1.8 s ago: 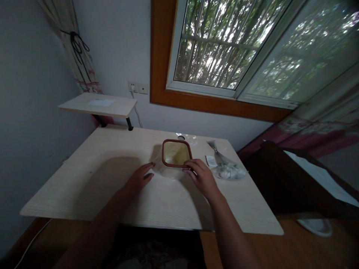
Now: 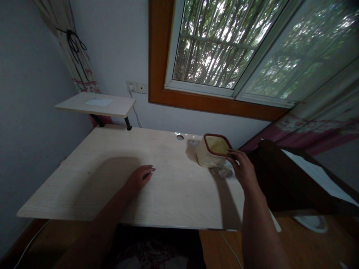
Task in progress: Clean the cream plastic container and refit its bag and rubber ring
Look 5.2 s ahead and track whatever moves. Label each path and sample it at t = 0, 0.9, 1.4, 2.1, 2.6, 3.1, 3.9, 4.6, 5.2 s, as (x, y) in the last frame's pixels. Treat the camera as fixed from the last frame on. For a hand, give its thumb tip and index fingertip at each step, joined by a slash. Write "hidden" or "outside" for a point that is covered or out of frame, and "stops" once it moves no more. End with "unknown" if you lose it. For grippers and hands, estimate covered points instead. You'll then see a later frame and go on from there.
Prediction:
left hand: (151, 174)/(155, 170) (151, 174)/(155, 171) (151, 175)/(155, 170) (150, 173)/(154, 170) (151, 172)/(154, 168) (148, 155)/(144, 138) (150, 161)/(148, 145) (151, 161)/(148, 146) (149, 158)/(151, 147)
right hand: (228, 158)/(227, 154) (226, 159)/(226, 151) (227, 160)/(227, 151) (185, 175)/(180, 169) (165, 171)/(163, 165) (165, 159)/(169, 142) (166, 161)/(173, 147) (164, 162)/(170, 148) (170, 157)/(169, 149)

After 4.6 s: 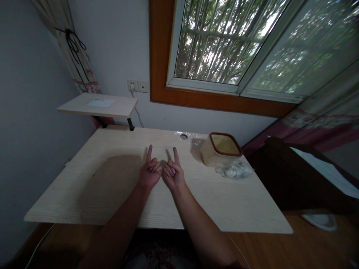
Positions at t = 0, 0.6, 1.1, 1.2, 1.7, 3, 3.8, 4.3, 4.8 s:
cream plastic container: (221, 150) (221, 150) (221, 150) (221, 150) (218, 150) (174, 154) stops
red-brown square rubber ring: (226, 144) (226, 144) (226, 144) (226, 144) (225, 145) (177, 149) (176, 149) stops
clear plastic liner bag: (222, 150) (222, 150) (222, 150) (222, 150) (220, 149) (174, 154) stops
left hand: (156, 163)/(153, 147) (154, 160)/(155, 148) (167, 165)/(170, 161) (168, 166)/(171, 162) (167, 166)/(171, 164) (155, 160)/(154, 159) (155, 156)/(157, 155) (177, 167)/(178, 162) (178, 166)/(177, 163)
right hand: (169, 164)/(175, 149) (176, 158)/(174, 150) (215, 156)/(216, 151) (220, 155)/(223, 148) (220, 155)/(219, 152) (174, 168)/(169, 159) (185, 167)/(188, 162) (180, 172)/(183, 168) (183, 170)/(182, 170)

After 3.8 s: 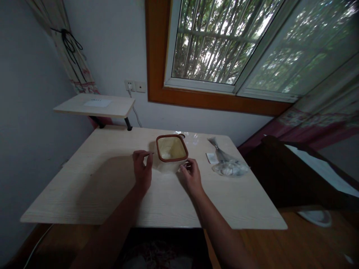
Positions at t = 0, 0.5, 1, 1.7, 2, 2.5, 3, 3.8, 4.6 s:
red-brown square rubber ring: (172, 148) (170, 149) (169, 149) (170, 150) (170, 150) (169, 150) (170, 148) (151, 135) (135, 157)
left hand: (151, 155)/(153, 154) (173, 166)/(174, 160) (174, 165)/(173, 162) (175, 166)/(173, 164) (175, 165)/(173, 164) (174, 165)/(173, 164) (173, 163)/(172, 162) (148, 147)/(149, 145) (138, 168)/(139, 165)
right hand: (182, 166)/(184, 160) (177, 171)/(180, 167) (179, 169)/(179, 169) (178, 170)/(180, 168) (179, 170)/(179, 171) (179, 171)/(179, 172) (179, 171)/(179, 173) (179, 171)/(179, 172) (182, 172)/(183, 173)

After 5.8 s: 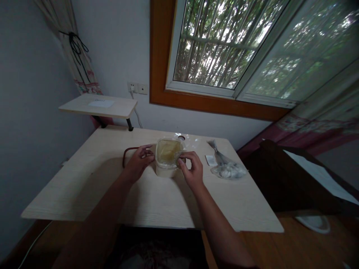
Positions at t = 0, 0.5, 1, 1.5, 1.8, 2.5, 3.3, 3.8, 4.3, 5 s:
cream plastic container: (168, 158) (168, 158) (168, 158) (168, 158) (168, 158) (169, 158) (192, 154) (195, 153) stops
clear plastic liner bag: (169, 153) (171, 154) (171, 154) (172, 154) (171, 154) (167, 151) (154, 143) (148, 166) (145, 167) (151, 167)
left hand: (154, 157)/(152, 147) (158, 161)/(158, 162) (156, 158)/(156, 159) (160, 162)/(159, 162) (158, 161)/(158, 161) (148, 146)/(147, 147) (122, 148)/(122, 141) (119, 162)/(119, 157) (126, 158)/(123, 152) (152, 146)/(151, 148)
right hand: (180, 160)/(180, 159) (179, 168)/(180, 166) (179, 168)/(180, 167) (179, 168)/(180, 166) (179, 168)/(179, 166) (173, 169)/(172, 164) (197, 162)/(196, 158) (186, 173)/(183, 166) (153, 186)/(150, 176) (156, 188)/(154, 185)

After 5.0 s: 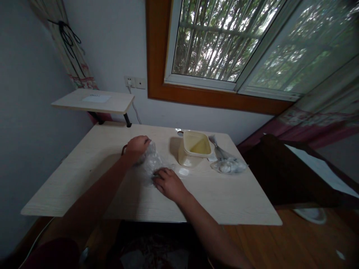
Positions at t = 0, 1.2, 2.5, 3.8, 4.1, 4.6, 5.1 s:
clear plastic liner bag: (149, 164) (153, 175) (155, 169) (152, 168) (148, 164) (142, 177) (149, 164)
left hand: (150, 142)/(149, 144) (149, 162)/(154, 149) unknown
right hand: (155, 184)/(153, 182) (154, 163)/(153, 165) (161, 159)/(163, 162) (164, 159)/(164, 161) (163, 158)/(166, 153) (155, 169)/(160, 151) (156, 154)/(156, 143)

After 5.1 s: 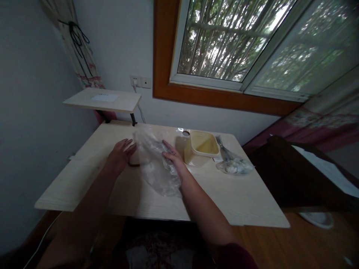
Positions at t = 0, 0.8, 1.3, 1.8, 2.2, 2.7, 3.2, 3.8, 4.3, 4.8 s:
clear plastic liner bag: (156, 163) (159, 157) (155, 152) (155, 157) (153, 159) (156, 159) (158, 159) stops
left hand: (127, 141)/(129, 141) (144, 160)/(142, 160) (123, 157)/(122, 161) (125, 164)/(126, 161) (122, 166)/(121, 164) (133, 172)/(132, 167) (133, 177)/(131, 169) (129, 165)/(127, 164) (150, 185)/(154, 180) (161, 185)/(162, 185)
right hand: (163, 153)/(162, 142) (171, 149)/(171, 139) (173, 150)/(177, 140) (172, 150)/(179, 140) (171, 148)/(179, 139) (160, 161)/(163, 146) (167, 182)/(166, 166) (172, 183)/(168, 175) (172, 178)/(168, 175) (167, 181)/(164, 172)

